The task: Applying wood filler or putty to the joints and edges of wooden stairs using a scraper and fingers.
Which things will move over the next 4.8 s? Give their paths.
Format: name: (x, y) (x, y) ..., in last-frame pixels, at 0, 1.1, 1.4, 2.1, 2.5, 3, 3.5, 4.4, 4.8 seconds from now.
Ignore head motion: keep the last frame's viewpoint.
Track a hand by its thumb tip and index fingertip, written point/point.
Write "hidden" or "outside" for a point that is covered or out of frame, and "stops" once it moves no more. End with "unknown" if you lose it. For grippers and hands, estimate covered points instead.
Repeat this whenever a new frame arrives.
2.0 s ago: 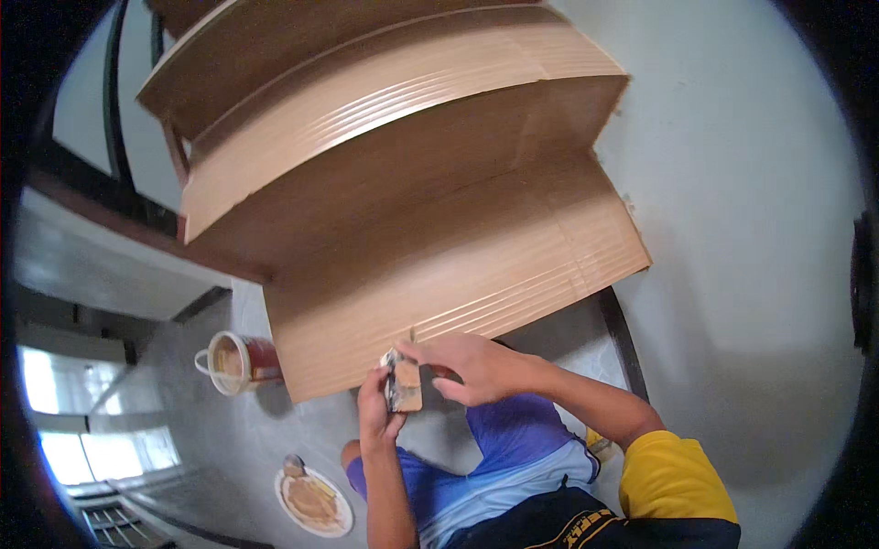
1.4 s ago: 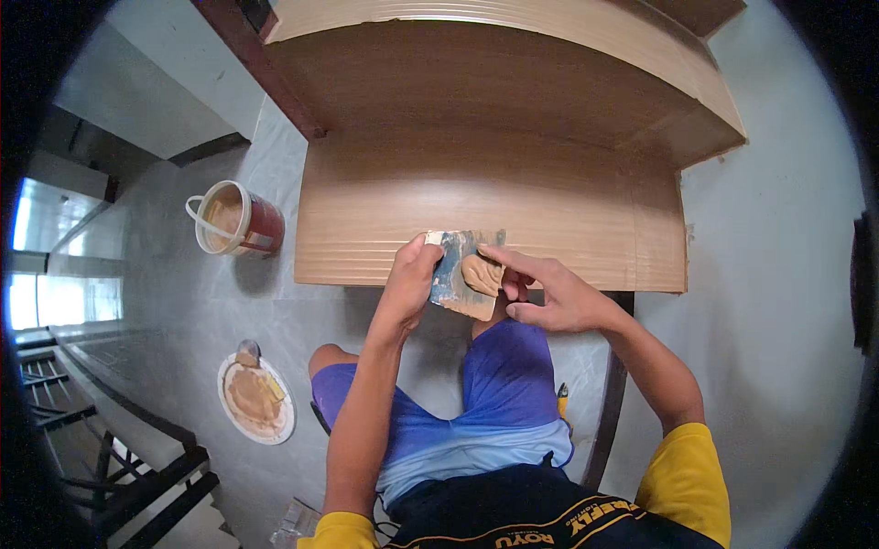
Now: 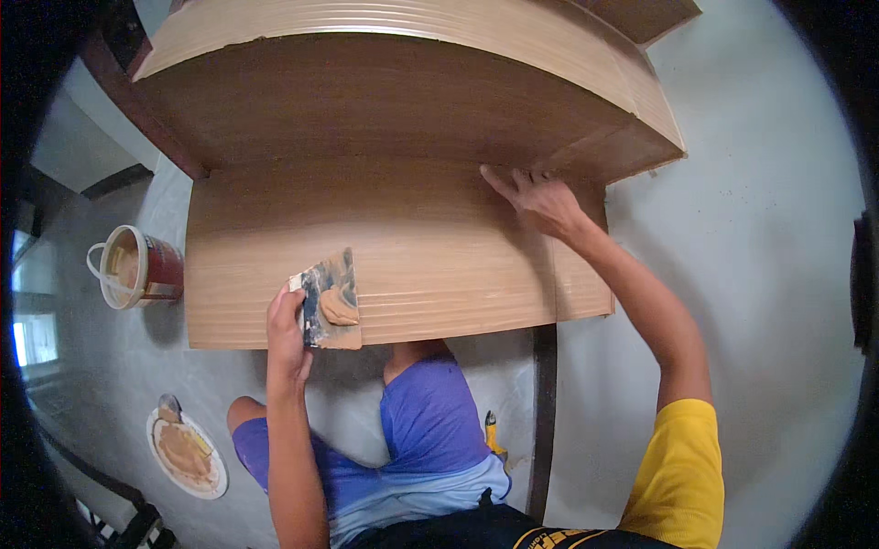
metal scraper with tan putty: (331, 302) (322, 307) (326, 306) (422, 332) (427, 346) (413, 335) (362, 304) (343, 309) (341, 310)
left hand: (299, 291)/(312, 278) (290, 295)/(302, 279) (295, 294)/(308, 278) (387, 307)/(401, 303) (398, 318)/(412, 315) (382, 314)/(395, 308) (333, 291)/(348, 280) (314, 294)/(329, 276) (310, 290)/(327, 282)
right hand: (519, 199)/(490, 169) (521, 187)/(486, 167) (569, 195)/(543, 173) (500, 360)/(460, 299) (489, 388)/(432, 340) (493, 348)/(440, 325) (496, 241)/(475, 215) (560, 190)/(530, 170) (498, 185)/(463, 165)

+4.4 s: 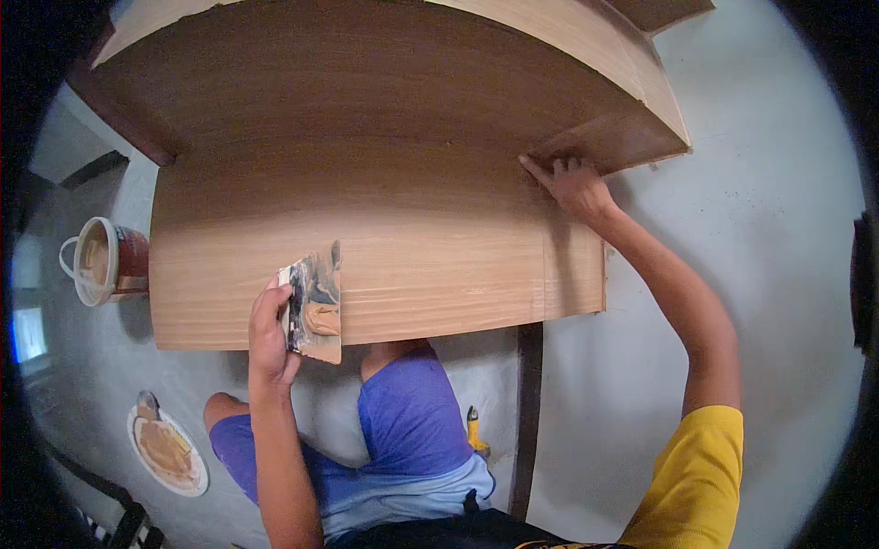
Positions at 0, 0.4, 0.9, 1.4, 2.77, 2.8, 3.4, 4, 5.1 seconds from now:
metal scraper with tan putty: (315, 305) (313, 306) (306, 305) (390, 316) (252, 347) (258, 345) (249, 306) (237, 312) (227, 314)
left hand: (283, 288)/(300, 268) (279, 284)/(298, 275) (280, 282)/(294, 273) (340, 297)/(354, 286) (216, 331)/(225, 322) (220, 329)/(231, 320) (213, 302)/(224, 282) (206, 308)/(217, 288) (202, 310)/(215, 296)
right hand: (554, 179)/(522, 156) (488, 170)/(450, 148) (561, 180)/(528, 160) (453, 366)/(400, 304) (308, 373)/(227, 338) (310, 375)/(236, 339) (446, 165)/(414, 137) (518, 173)/(481, 149) (570, 183)/(545, 163)

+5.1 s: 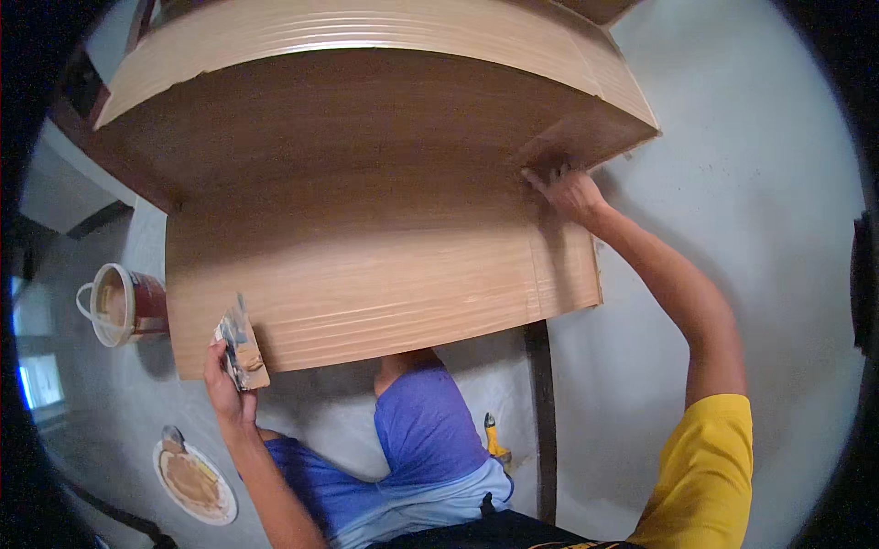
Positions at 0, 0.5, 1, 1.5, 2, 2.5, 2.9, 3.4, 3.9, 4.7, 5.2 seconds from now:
metal scraper with tan putty: (242, 347) (363, 354) (269, 365) (253, 384) (227, 403) (248, 383) (262, 393) (270, 379) (267, 378) (239, 348) (241, 352)
left hand: (218, 345)/(229, 331) (336, 331)/(351, 332) (257, 350)/(269, 348) (244, 368)/(254, 364) (210, 392)/(224, 397) (217, 376)/(232, 369) (228, 376)/(238, 366) (241, 364)/(247, 366) (236, 366)/(244, 362) (212, 346)/(223, 335) (212, 350)/(221, 336)
right hand: (545, 186)/(518, 171) (452, 361)/(423, 313) (540, 185)/(563, 176) (477, 176)/(503, 166) (279, 197)/(303, 177) (293, 401)/(227, 376) (314, 418)/(253, 372) (319, 450)/(253, 405) (306, 411)/(253, 384) (320, 188)/(282, 174) (361, 183)/(324, 172)

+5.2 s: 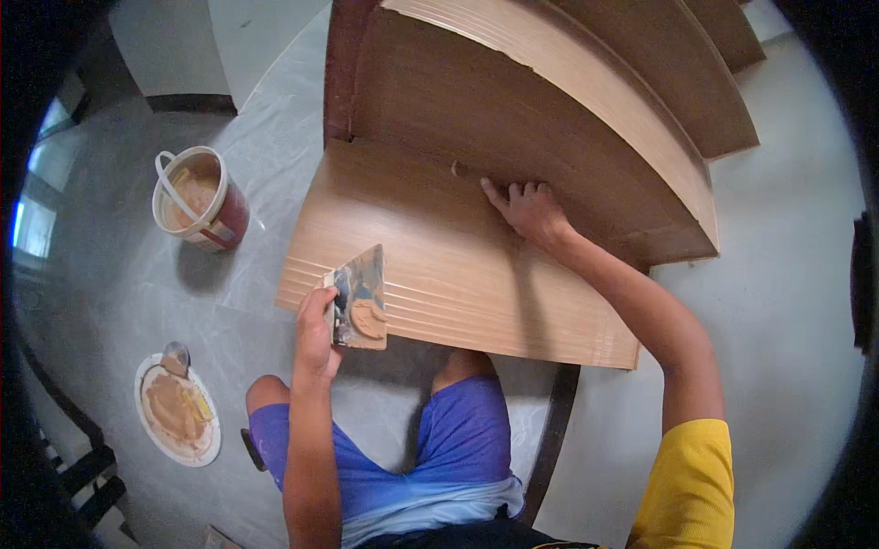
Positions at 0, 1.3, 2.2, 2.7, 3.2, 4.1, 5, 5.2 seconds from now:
metal scraper with tan putty: (358, 302) (353, 299) (397, 310) (446, 315) (382, 276) (380, 280) (370, 280) (386, 286)
left hand: (326, 287)/(341, 278) (321, 286)/(339, 278) (367, 294)/(378, 289) (416, 291)/(428, 288) (351, 265)/(362, 261) (352, 267)/(367, 261) (351, 264)/(366, 261) (363, 272)/(377, 271)
right hand: (514, 206)/(487, 182) (493, 197)/(466, 174) (539, 299)/(516, 249) (517, 337)/(489, 294) (537, 247)/(514, 212) (504, 210)/(476, 180) (587, 242)/(567, 221) (601, 269)/(586, 243)

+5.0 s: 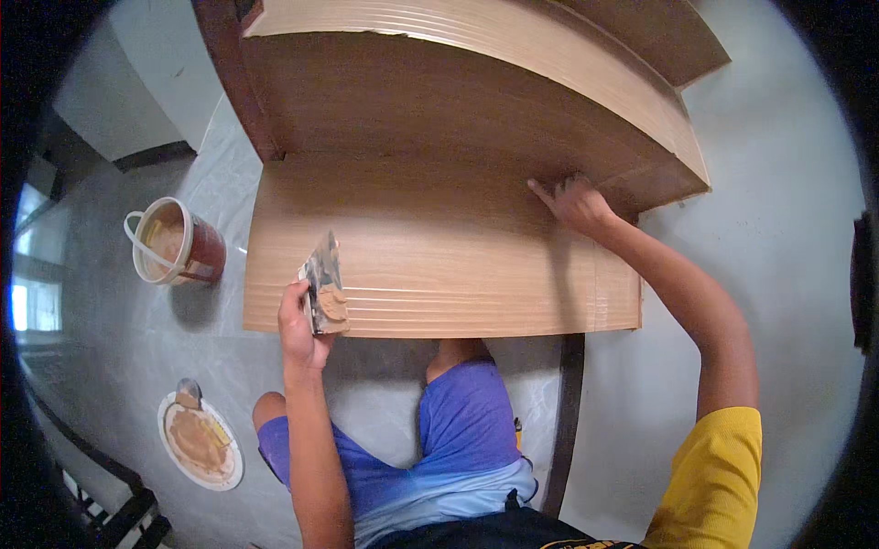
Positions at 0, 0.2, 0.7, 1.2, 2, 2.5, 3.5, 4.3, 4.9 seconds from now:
metal scraper with tan putty: (324, 288) (341, 291) (393, 323) (381, 325) (303, 272) (295, 277) (296, 282) (348, 323) (323, 312)
left hand: (303, 277)/(317, 271) (316, 282)/(330, 278) (359, 309)/(372, 297) (343, 310)/(356, 305) (270, 280)/(277, 267) (257, 282)/(269, 263) (263, 282)/(275, 270) (311, 306)/(321, 309) (295, 307)/(304, 304)
right hand: (560, 201)/(535, 183) (580, 228)/(557, 203) (484, 346)/(432, 312) (442, 399)/(387, 348) (385, 242)/(359, 217) (396, 169)/(360, 150) (469, 188)/(433, 163) (402, 358)/(341, 313) (403, 327)/(337, 302)

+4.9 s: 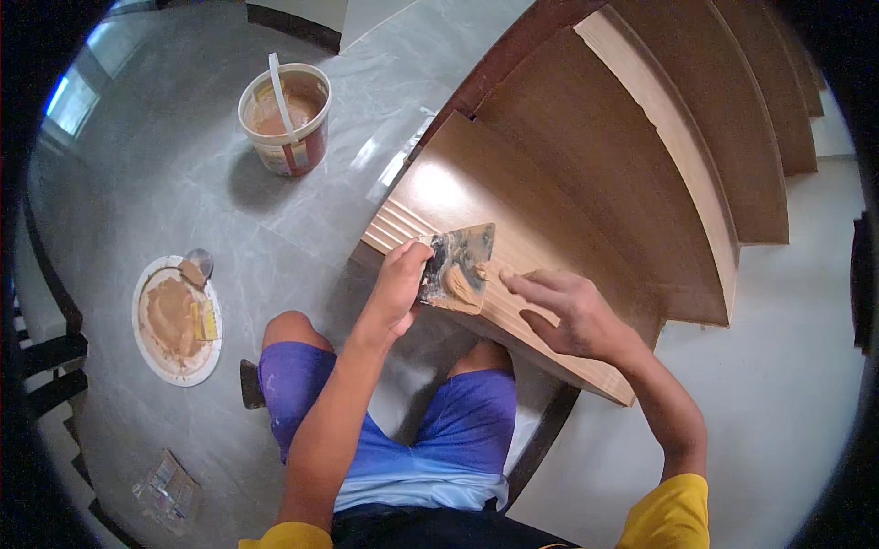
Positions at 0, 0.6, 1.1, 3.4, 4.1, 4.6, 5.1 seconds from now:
metal scraper with tan putty: (457, 268) (422, 237) (422, 240) (412, 223) (410, 225) (406, 226) (401, 223)
left hand: (431, 248)/(442, 251) (386, 219)/(396, 221) (385, 219)/(393, 215) (377, 215)/(387, 215) stops
right hand: (530, 314)/(504, 267) (526, 181)/(505, 150) (502, 153)/(477, 119) (504, 215)/(490, 182) (504, 150)/(482, 121) (509, 161)/(489, 130) (565, 210)/(549, 178)

